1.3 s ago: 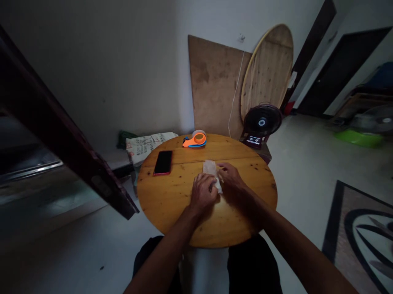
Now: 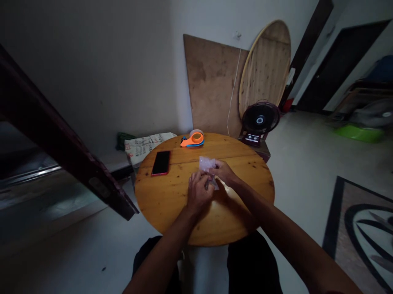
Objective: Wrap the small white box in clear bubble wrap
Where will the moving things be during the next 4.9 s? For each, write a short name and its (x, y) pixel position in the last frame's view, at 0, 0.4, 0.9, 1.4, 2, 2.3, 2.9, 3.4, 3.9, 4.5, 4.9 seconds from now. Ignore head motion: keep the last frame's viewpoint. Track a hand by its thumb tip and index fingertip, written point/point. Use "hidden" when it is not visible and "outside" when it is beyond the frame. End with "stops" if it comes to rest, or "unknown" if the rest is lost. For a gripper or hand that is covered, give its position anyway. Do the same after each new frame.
clear bubble wrap: (208, 167) (207, 173) (209, 183) (210, 186) (208, 187) (209, 186) (209, 180) (210, 184) (210, 188) stops
small white box: (211, 181) (208, 178) (209, 184) (210, 188) (208, 188) (209, 188) (210, 184) (210, 188) stops
left hand: (208, 185)/(212, 181) (208, 183)/(198, 167) (207, 183)/(206, 178) (206, 184)/(205, 182) (204, 188)/(203, 186) (207, 190)/(203, 184) (210, 188)/(208, 174) (209, 187)/(208, 178) stops
right hand: (207, 170)/(208, 168) (209, 174)/(211, 172) (216, 182)/(210, 180) (214, 191)/(210, 184) (215, 192)/(209, 186) (214, 189)/(209, 185) (213, 178)/(207, 174) (212, 186)/(210, 181) (213, 186)/(211, 186) (213, 183)/(209, 184) (212, 186)/(207, 182)

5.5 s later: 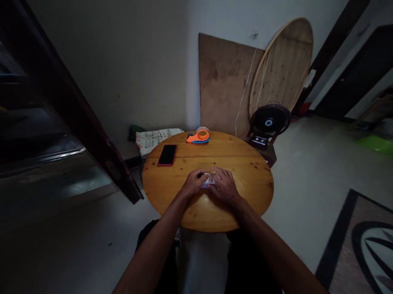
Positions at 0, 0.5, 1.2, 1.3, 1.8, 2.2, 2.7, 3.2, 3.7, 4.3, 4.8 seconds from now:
left hand: (209, 175)/(210, 174) (208, 176)/(210, 175) (207, 174)/(209, 174) (206, 174)/(208, 173) (202, 171)/(202, 165) (202, 172)/(202, 169) (205, 173)/(202, 169) (204, 176)/(202, 174) (206, 176)/(203, 171) (207, 175)/(208, 169) (207, 175)/(207, 172)
right hand: (209, 185)/(208, 177) (209, 184)/(209, 177) (209, 183)/(211, 177) (209, 183)/(210, 177) (219, 175)/(215, 172) (219, 175)/(214, 172) (220, 174)/(216, 169) (217, 168)/(215, 166) (209, 164)/(209, 166) (209, 173)/(208, 175) (211, 176)/(208, 176)

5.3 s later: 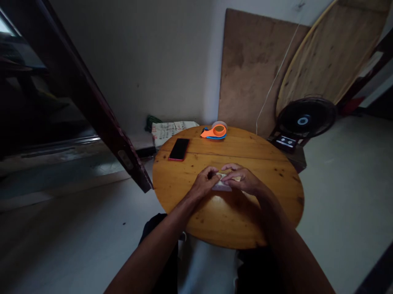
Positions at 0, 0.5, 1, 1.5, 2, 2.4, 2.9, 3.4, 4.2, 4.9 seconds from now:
right hand: (225, 183)/(222, 182) (229, 170)/(227, 167) (223, 177)/(221, 168) (223, 178)/(220, 168) (223, 179)/(220, 169) (223, 180)/(220, 169) (224, 180)/(220, 168) (228, 176)/(225, 166) (224, 179)/(221, 179) (226, 184)/(221, 181)

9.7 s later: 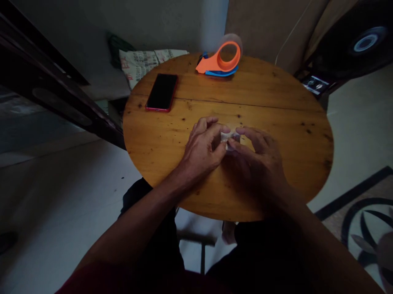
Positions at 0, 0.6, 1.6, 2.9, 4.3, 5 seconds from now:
left hand: (224, 142)/(230, 133) (223, 148)/(234, 147) (223, 147)/(234, 142) stops
right hand: (236, 150)/(230, 143) (239, 153)/(233, 140) (237, 153)/(237, 139) (236, 155)/(236, 134) (236, 151)/(231, 135) (234, 151)/(233, 138)

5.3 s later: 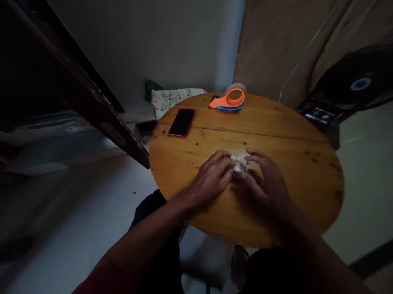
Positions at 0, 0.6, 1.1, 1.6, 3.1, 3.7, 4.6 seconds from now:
clear bubble wrap: (238, 164) (240, 166) (237, 165) (239, 166) (239, 169) (241, 157) (248, 157)
left hand: (232, 171)/(238, 168) (231, 171)/(242, 163) (232, 171)/(237, 157) (231, 171)/(238, 168) (231, 172)/(239, 170) (234, 174)/(239, 151) (237, 177)/(235, 173)
right hand: (244, 174)/(245, 160) (246, 175)/(236, 168) (246, 176)/(240, 171) (246, 175)/(242, 158) (252, 158)/(239, 155) (255, 145)/(246, 140) (270, 146)/(269, 140)

